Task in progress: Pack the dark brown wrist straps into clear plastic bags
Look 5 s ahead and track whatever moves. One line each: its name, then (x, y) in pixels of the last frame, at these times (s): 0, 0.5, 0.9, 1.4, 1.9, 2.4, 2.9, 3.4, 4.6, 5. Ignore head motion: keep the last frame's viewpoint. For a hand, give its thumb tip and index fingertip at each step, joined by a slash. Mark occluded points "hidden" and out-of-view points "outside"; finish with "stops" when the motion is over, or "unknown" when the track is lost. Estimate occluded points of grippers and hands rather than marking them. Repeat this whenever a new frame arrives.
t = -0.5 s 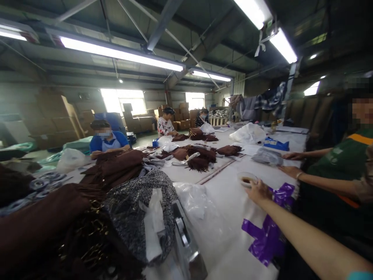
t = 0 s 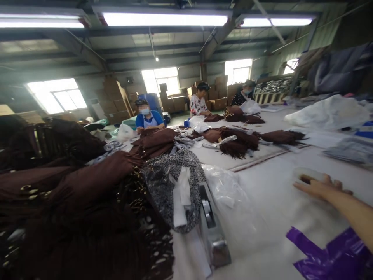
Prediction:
roll of tape: (309, 178) (316, 203) (316, 203) (316, 203) (316, 203) (316, 203) (316, 203) (316, 203) hidden hidden

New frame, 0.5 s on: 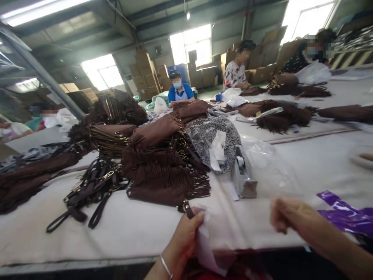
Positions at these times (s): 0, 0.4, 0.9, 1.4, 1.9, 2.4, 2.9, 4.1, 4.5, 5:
dark brown wrist strap: (189, 213) (185, 223) (188, 221) (193, 218) (191, 223) (188, 223) (196, 245) (202, 257) (203, 259) (199, 258)
clear plastic bag: (207, 243) (198, 251) (203, 269) (209, 264) (210, 268) (207, 270) outside (207, 270) (207, 269) (205, 267)
left hand: (205, 214)/(206, 212) (197, 227)/(203, 228) (174, 208)/(180, 205) (187, 211)/(189, 206) (185, 219)/(188, 214) (192, 230)/(193, 226) (180, 206)/(184, 208) (182, 216)/(182, 217) (182, 215)/(180, 213) (183, 216)/(179, 212)

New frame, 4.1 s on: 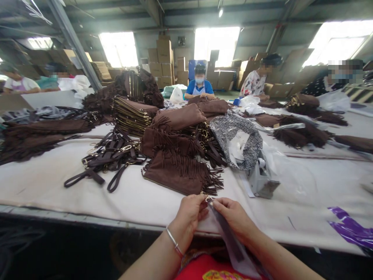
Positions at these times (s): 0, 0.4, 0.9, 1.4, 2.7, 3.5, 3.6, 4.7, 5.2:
dark brown wrist strap: (227, 232) (227, 234) (223, 233) (224, 233) (224, 232) (212, 230) (208, 230) (181, 239) (188, 236)
clear plastic bag: (233, 243) (232, 242) (229, 241) (227, 237) (225, 234) (213, 231) (209, 231) (180, 240) (187, 238)
left hand: (208, 195)/(206, 197) (207, 195)/(203, 193) (208, 196)/(202, 192) (207, 197)/(204, 195) (196, 194)/(199, 196) (214, 210)/(214, 218) (212, 207)/(212, 214) (192, 212)/(194, 223) (198, 205)/(201, 217)
right hand: (212, 202)/(210, 206) (213, 209)/(211, 203) (216, 215)/(224, 229) (211, 200)/(214, 214) (207, 197)/(208, 204) (197, 189)/(198, 192) (199, 187)/(199, 192) (200, 190)/(198, 192) (205, 186)/(203, 186)

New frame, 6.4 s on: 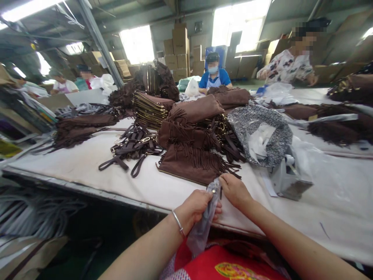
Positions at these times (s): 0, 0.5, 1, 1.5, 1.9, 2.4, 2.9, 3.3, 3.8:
brown fringed pouch: (192, 165) (192, 165) (192, 165) (194, 169) (195, 171) (195, 172) (196, 172) (199, 168) (199, 168)
dark brown wrist strap: (204, 219) (207, 219) (210, 216) (199, 223) (196, 225) (197, 231) (198, 231) (199, 233) hidden
clear plastic bag: (203, 221) (206, 222) (209, 219) (199, 225) (196, 227) (197, 231) (199, 227) (201, 226) (206, 217)
right hand: (220, 179)/(219, 182) (218, 187)/(219, 194) (220, 183)/(221, 189) (224, 194)/(216, 184) (218, 191)/(220, 195) (218, 197)/(211, 192) (217, 194)/(214, 196) (212, 207)/(212, 211) (212, 205)/(209, 210)

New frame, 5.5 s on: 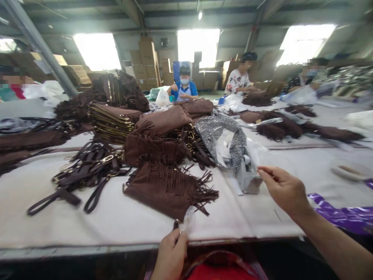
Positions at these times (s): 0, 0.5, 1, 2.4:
clear plastic bag: (186, 223) (188, 219) (189, 215) (188, 228)
right hand: (261, 173)/(259, 169) (255, 169)/(255, 172) (260, 186)/(262, 190) (191, 236)/(196, 244)

